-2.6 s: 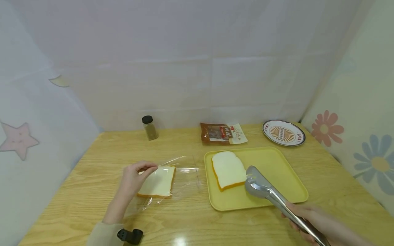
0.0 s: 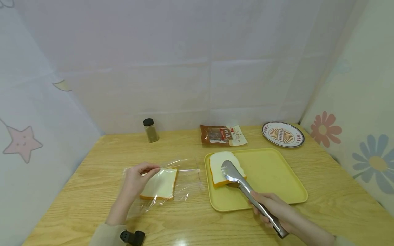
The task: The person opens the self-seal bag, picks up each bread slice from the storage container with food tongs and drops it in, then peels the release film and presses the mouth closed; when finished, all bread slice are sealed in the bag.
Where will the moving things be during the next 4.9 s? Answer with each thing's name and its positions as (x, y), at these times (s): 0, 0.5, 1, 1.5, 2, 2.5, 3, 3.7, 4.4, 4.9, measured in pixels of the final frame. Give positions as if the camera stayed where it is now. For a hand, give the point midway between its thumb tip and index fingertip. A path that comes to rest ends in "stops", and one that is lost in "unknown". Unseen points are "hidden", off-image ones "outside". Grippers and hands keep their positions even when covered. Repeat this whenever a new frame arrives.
metal food tongs: (249, 193) (246, 191) (245, 191) (255, 192) (259, 191) (269, 181) (258, 176) (246, 172) (235, 172) (229, 172)
white bread slice: (226, 169) (226, 168) (226, 168) (230, 169) (233, 170) (236, 162) (220, 172) (209, 175) (199, 179) (193, 178)
right hand: (245, 199) (240, 195) (237, 196) (247, 195) (254, 196) (264, 185) (254, 179) (243, 175) (232, 174) (227, 174)

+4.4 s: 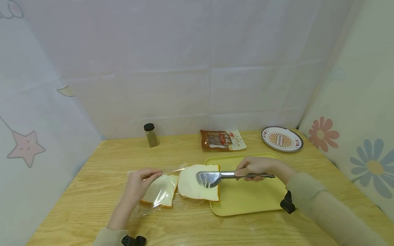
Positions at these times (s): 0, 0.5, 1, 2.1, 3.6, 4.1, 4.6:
metal food tongs: (235, 176) (229, 176) (227, 177) (218, 178) (203, 178) (202, 179) (199, 180)
white bread slice: (199, 182) (193, 182) (190, 184) (183, 184) (171, 185) (169, 187) (166, 185)
white bread slice: (159, 190) (159, 190) (159, 190) (159, 190) (151, 198) stops
clear self-seal plastic bag: (164, 189) (163, 189) (162, 190) (160, 190) (157, 190) stops
right hand: (232, 178) (227, 178) (224, 178) (215, 180) (202, 181) (201, 182) (197, 182)

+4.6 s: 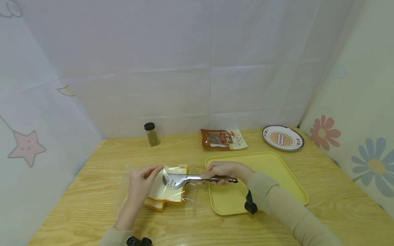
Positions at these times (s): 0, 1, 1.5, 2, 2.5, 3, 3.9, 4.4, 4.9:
metal food tongs: (200, 179) (194, 179) (197, 178) (206, 177) (218, 174) (234, 173) (279, 172) (308, 171) (324, 174)
left hand: (157, 168) (154, 165) (151, 164) (150, 163) (149, 164) (150, 165) (152, 165) stops
right hand: (198, 181) (192, 181) (194, 182) (205, 180) (214, 177) (229, 176) (277, 177) (304, 170) (320, 175)

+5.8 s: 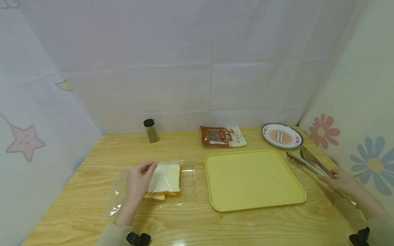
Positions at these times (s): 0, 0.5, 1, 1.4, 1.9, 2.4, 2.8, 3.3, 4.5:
right hand: (319, 173) (319, 180) (310, 169) (266, 169) (221, 179) (184, 199) (174, 197) (173, 190) (175, 188)

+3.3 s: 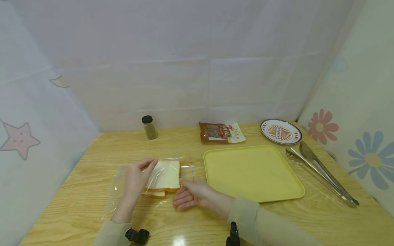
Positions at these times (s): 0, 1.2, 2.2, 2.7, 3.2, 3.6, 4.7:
left hand: (152, 161) (155, 166) (156, 168) (155, 167) (152, 158) (162, 156) (168, 159)
right hand: (172, 187) (174, 185) (178, 179) (181, 177) (182, 181) (183, 184) (175, 198)

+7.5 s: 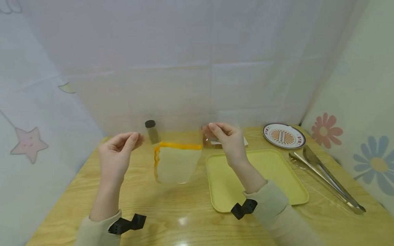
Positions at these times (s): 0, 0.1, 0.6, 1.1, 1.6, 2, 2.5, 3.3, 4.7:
white bread slice: (179, 162) (178, 164) (176, 173) (177, 176) (176, 178) (177, 179) (177, 182) stops
white bread slice: (171, 165) (170, 167) (169, 173) (169, 177) (168, 178) (169, 180) (169, 183) stops
clear self-seal plastic bag: (175, 153) (174, 155) (173, 163) (174, 165) (174, 166) (174, 167) (174, 169) stops
left hand: (134, 135) (134, 137) (134, 147) (135, 149) (136, 147) (134, 148) (133, 148) (135, 147) (138, 147)
right hand: (203, 126) (202, 128) (200, 138) (200, 140) (199, 142) (200, 140) (200, 143) (204, 142) (138, 141)

